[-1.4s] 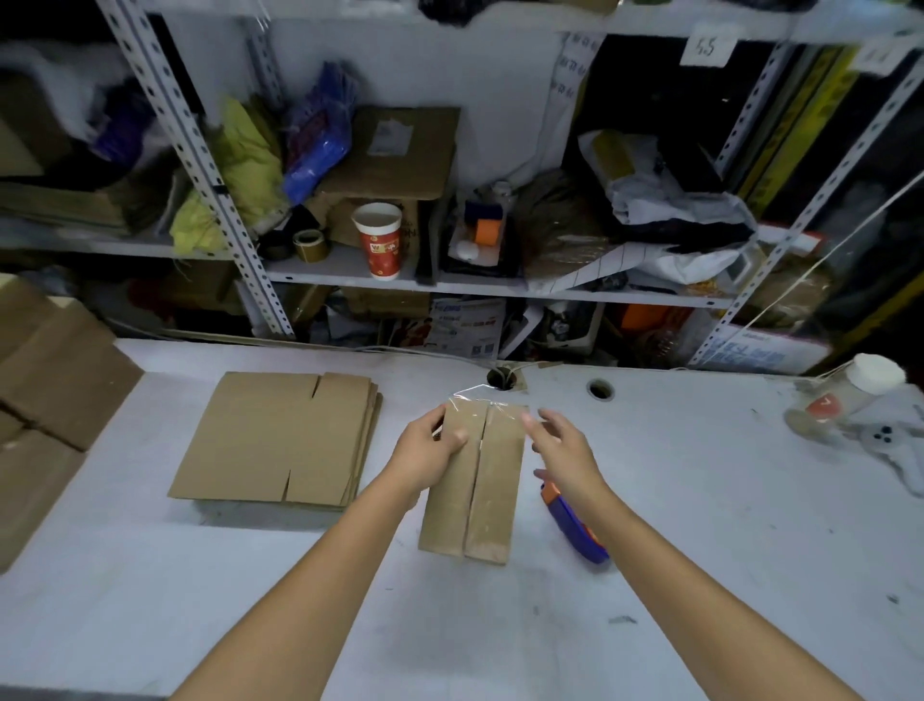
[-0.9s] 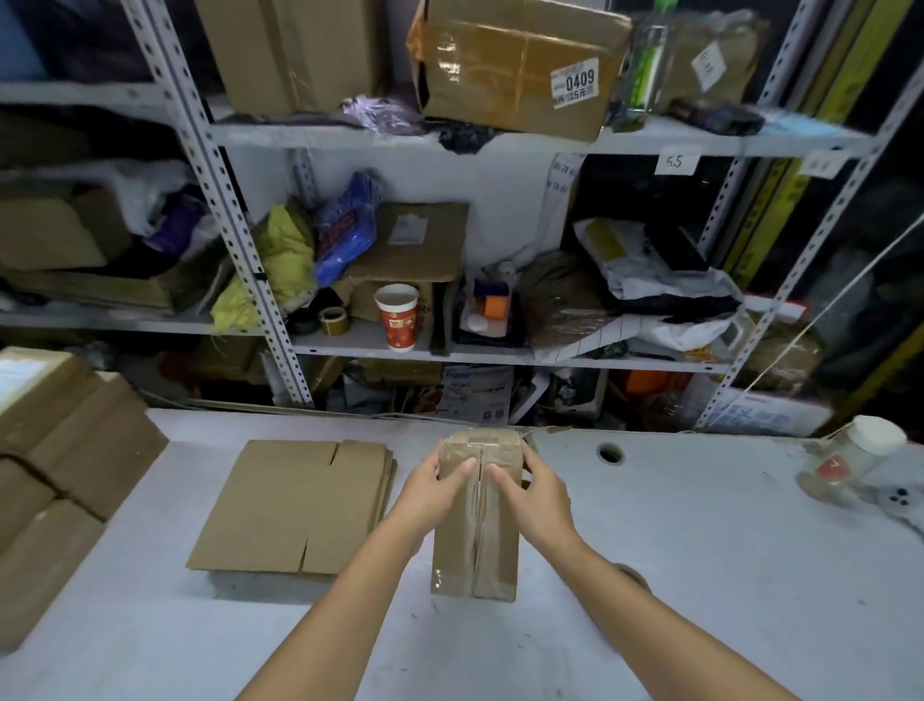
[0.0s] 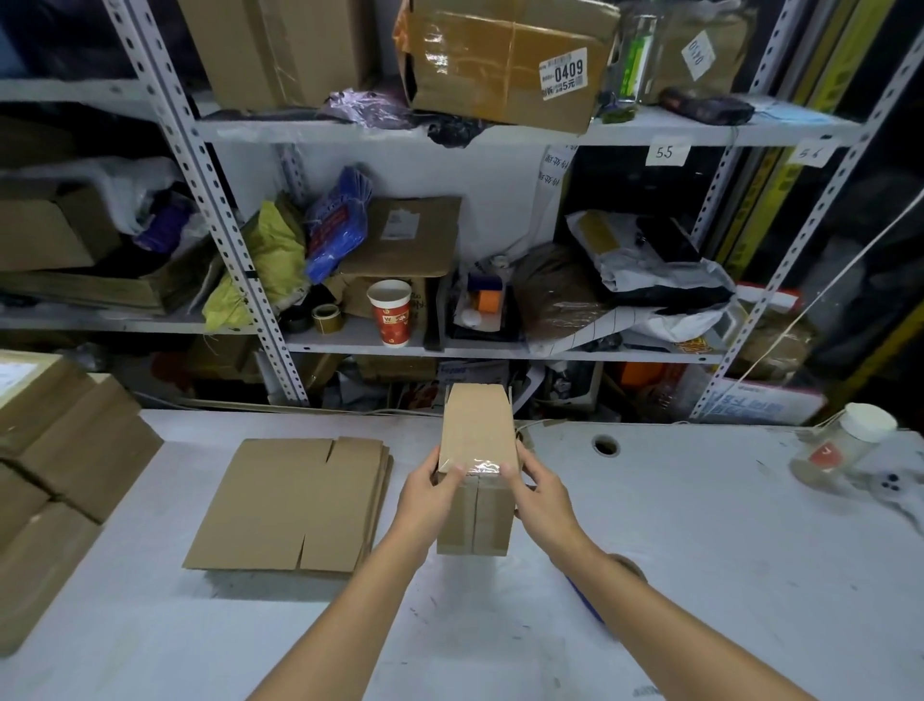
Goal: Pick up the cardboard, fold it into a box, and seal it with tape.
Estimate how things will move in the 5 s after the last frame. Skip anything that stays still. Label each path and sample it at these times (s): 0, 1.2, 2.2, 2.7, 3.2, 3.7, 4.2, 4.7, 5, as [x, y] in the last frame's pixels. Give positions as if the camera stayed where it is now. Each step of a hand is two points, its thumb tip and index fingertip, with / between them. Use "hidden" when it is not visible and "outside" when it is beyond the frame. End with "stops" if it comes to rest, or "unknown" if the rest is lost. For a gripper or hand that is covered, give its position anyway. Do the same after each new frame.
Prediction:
small brown cardboard box: [476, 468] [488, 431] [490, 469] [478, 494] [487, 484] [475, 441] [496, 431] [481, 410] [482, 400]
left hand: [467, 460]/[464, 442] [462, 432]/[463, 412] [471, 445]/[456, 426] [461, 483]/[462, 453] [459, 461]/[445, 428] [440, 446]/[423, 416] [459, 442]/[433, 401] [448, 428]/[431, 401] [453, 430]/[429, 404]
right hand: [498, 460]/[504, 431] [509, 438]/[504, 420] [505, 475]/[499, 433] [524, 469]/[523, 448] [522, 463]/[535, 428] [532, 435]/[545, 407] [546, 422]/[541, 429] [530, 442]/[552, 394] [547, 421]/[563, 392]

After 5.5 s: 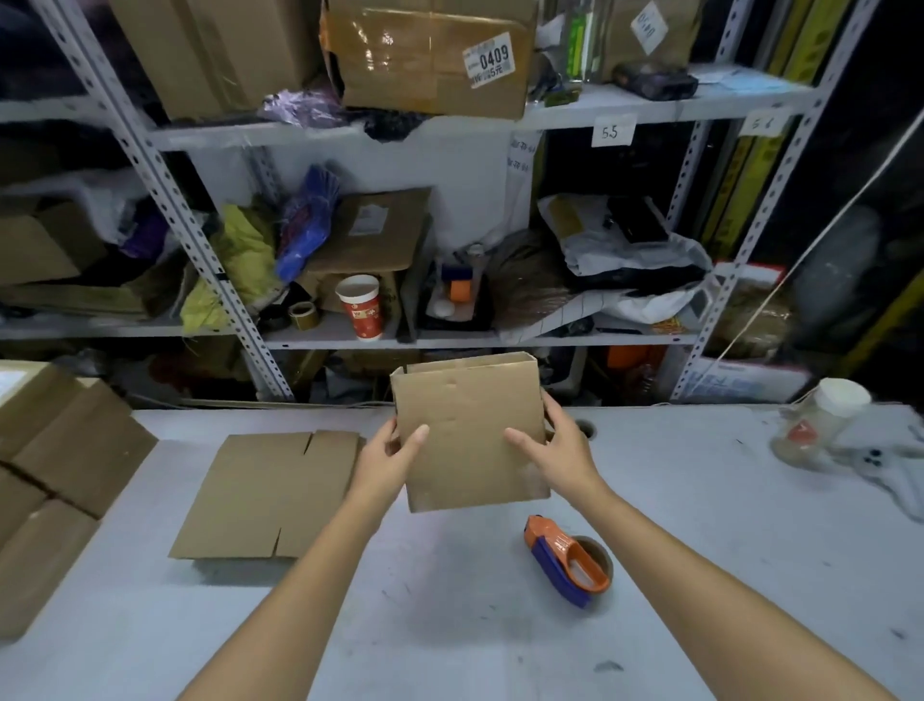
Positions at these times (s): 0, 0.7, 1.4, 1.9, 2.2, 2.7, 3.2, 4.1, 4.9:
small brown cardboard box: [471, 432] [562, 444] [654, 424] [652, 425] [664, 418] stops
small brown cardboard box: [269, 494] [269, 494] [269, 494] [269, 494] [269, 494] [269, 494] [269, 494] [304, 497] [386, 488]
left hand: [424, 428]/[414, 411] [521, 425]/[517, 390] [642, 408]/[611, 378] [640, 397]/[610, 378] [605, 420]/[593, 410] [431, 569]/[429, 552] [255, 544]/[260, 537] [221, 475]/[202, 466] [334, 493]/[272, 448]
right hand: [506, 431]/[529, 385] [611, 433]/[616, 423] [706, 402]/[722, 382] [722, 394]/[734, 389] [744, 424]/[752, 421] [534, 585]/[536, 574] [363, 540]/[368, 527] [308, 489]/[353, 472] [394, 498]/[440, 432]

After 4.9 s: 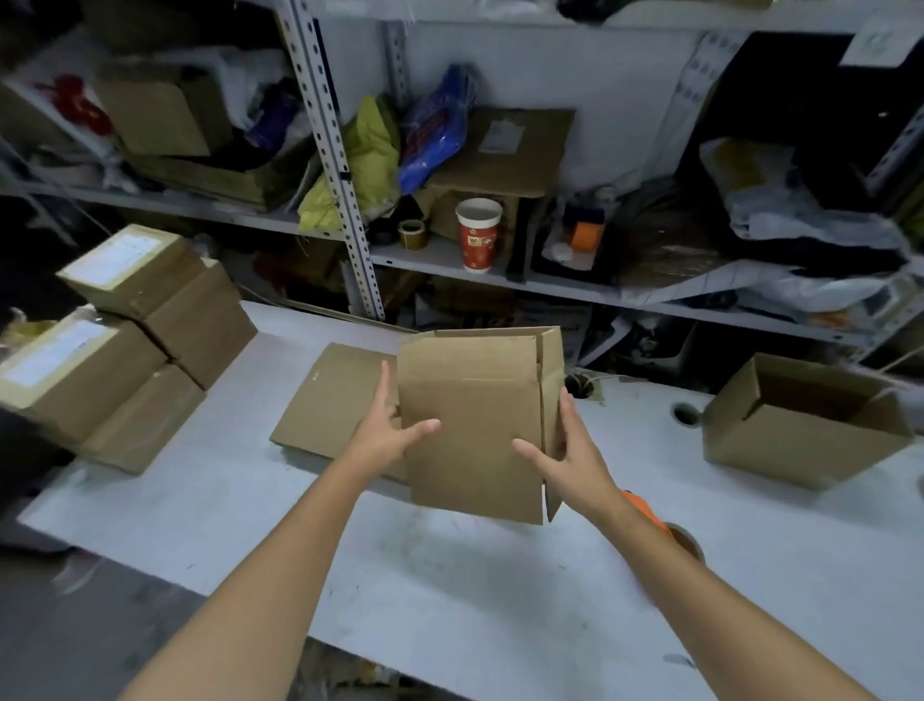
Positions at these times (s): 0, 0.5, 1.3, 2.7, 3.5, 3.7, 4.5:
small brown cardboard box: [478, 425] [513, 487] [523, 518] [535, 522] [542, 518] [539, 518] [570, 547]
orange and blue tape dispenser: [663, 525] [663, 525] [663, 525] [663, 525] [645, 530] [657, 513] [578, 480]
left hand: [443, 418]/[383, 359] [478, 485]/[456, 436] [495, 516]/[454, 454] [489, 474]/[466, 453] [486, 479]/[468, 452] [489, 479]/[468, 452] [529, 482]/[529, 463]
right hand: [509, 437]/[560, 380] [559, 527]/[586, 446] [572, 516]/[615, 483] [597, 497]/[604, 481] [644, 546]/[653, 523] [672, 531]/[672, 500] [565, 476]/[569, 455]

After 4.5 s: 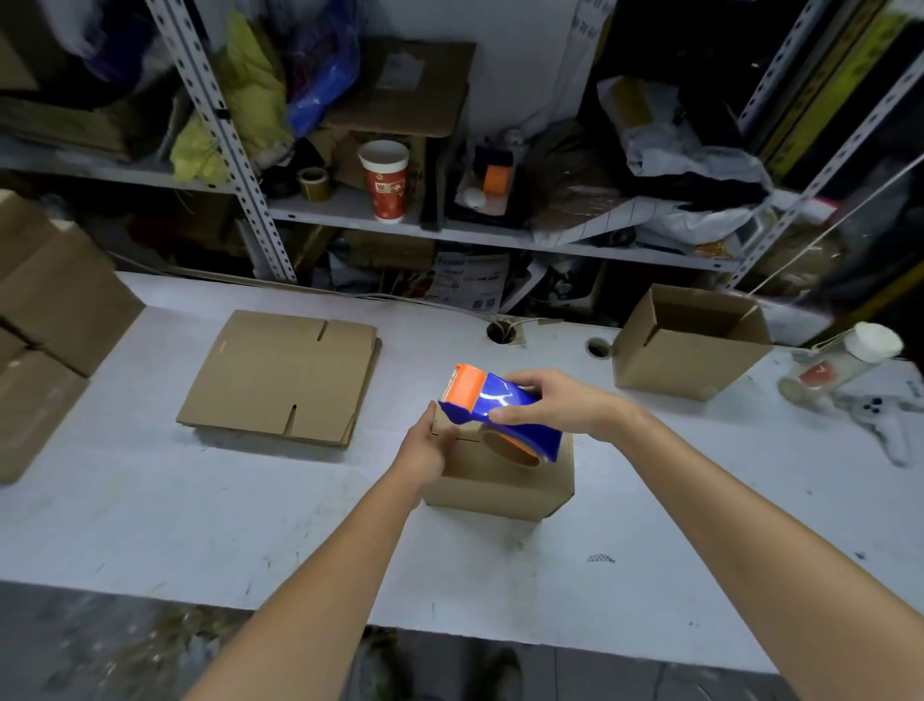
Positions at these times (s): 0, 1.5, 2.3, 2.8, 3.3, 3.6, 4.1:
orange and blue tape dispenser: [501, 413] [503, 421] [507, 426] [506, 427] [499, 430] stops
left hand: [457, 423]/[456, 406] [445, 399]/[451, 407] [393, 412]/[402, 413] [401, 415]/[402, 410] [402, 421]/[407, 423] [434, 434]/[422, 420] [444, 423]/[439, 422]
right hand: [487, 409]/[490, 391] [487, 424]/[482, 398] [486, 433]/[488, 403] [484, 434]/[490, 404] [472, 435]/[485, 404] [467, 437]/[481, 410] [469, 442]/[485, 409]

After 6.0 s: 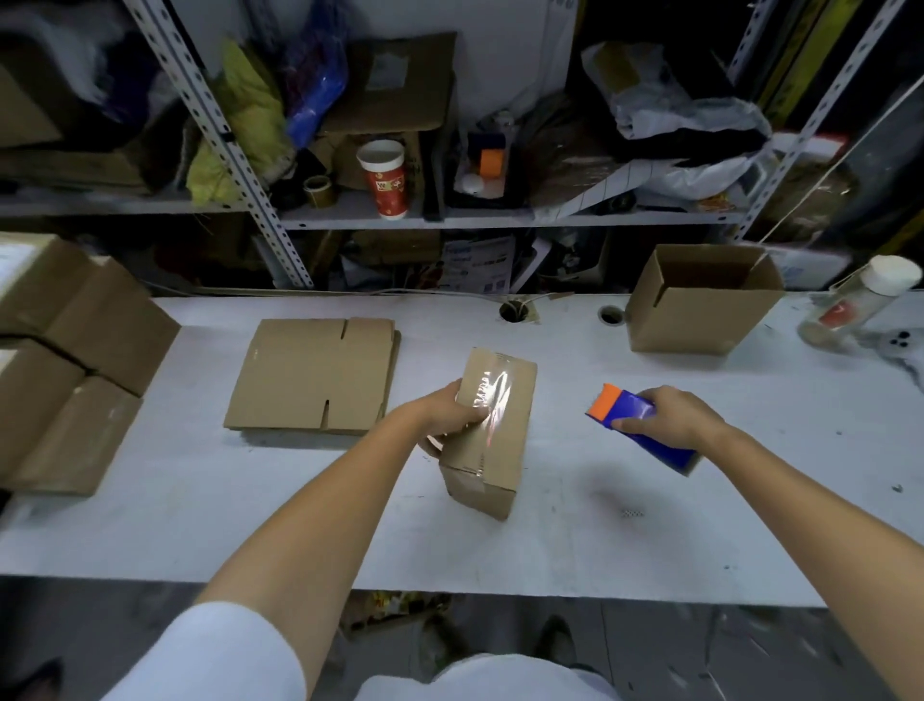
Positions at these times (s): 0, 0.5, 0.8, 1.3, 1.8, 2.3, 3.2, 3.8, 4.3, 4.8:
small brown cardboard box: [489, 431] [500, 449] stops
orange and blue tape dispenser: [641, 428] [554, 393] [533, 407] [537, 396] [607, 362] [595, 356] [586, 365] [599, 373] [566, 375] [584, 431]
left hand: [488, 406]/[475, 387] [488, 413]/[469, 381] [487, 385]/[474, 360] [484, 373]/[492, 382] [442, 354]/[427, 338] [436, 353]/[442, 353] [459, 366]/[463, 367] [481, 373]/[485, 371] [488, 388]/[481, 373] [493, 386]/[486, 387]
right hand: [614, 421]/[637, 417] [540, 400]/[542, 361] [523, 420]/[518, 375] [526, 411]/[521, 368] [590, 379]/[589, 339] [579, 373]/[578, 337] [567, 380]/[572, 347] [584, 391]/[583, 356] [562, 393]/[570, 364] [586, 447]/[585, 414]

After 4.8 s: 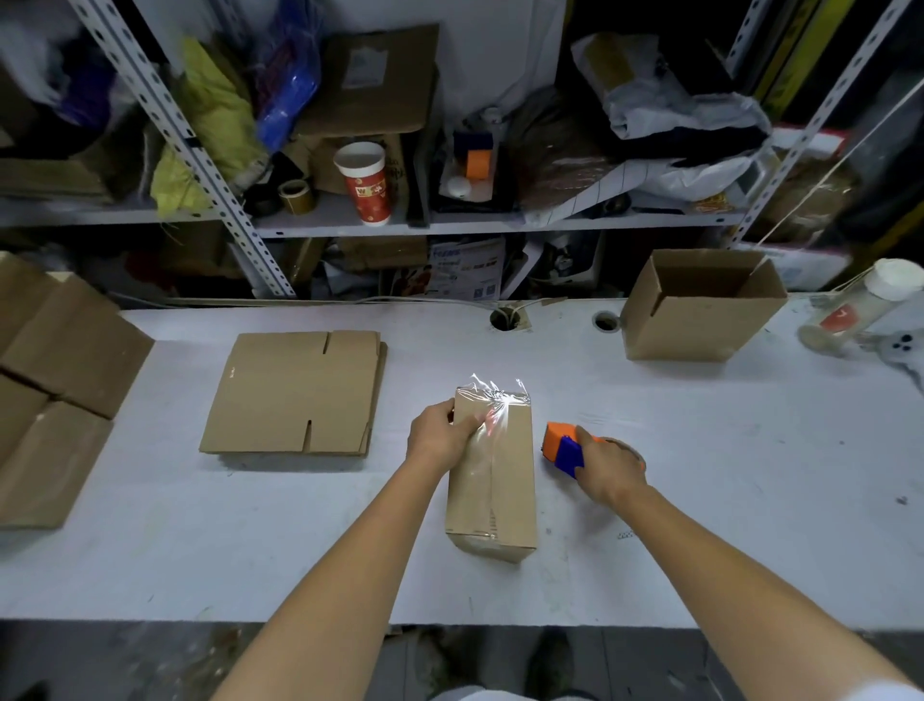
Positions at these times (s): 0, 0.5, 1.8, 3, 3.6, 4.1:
small brown cardboard box: [491, 474] [471, 439] [477, 385] [487, 393] [485, 383] [484, 430]
orange and blue tape dispenser: [580, 455] [596, 519] stops
left hand: [483, 409]/[476, 409] [456, 393]/[449, 368] [458, 376]/[448, 366] [476, 385]/[473, 373] [484, 388]/[478, 360] [493, 389]/[486, 366]
right hand: [582, 469]/[581, 433] [545, 432]/[559, 390] [529, 371]/[520, 357] [509, 381]/[500, 377] [525, 374]/[501, 376] [482, 420]/[498, 361]

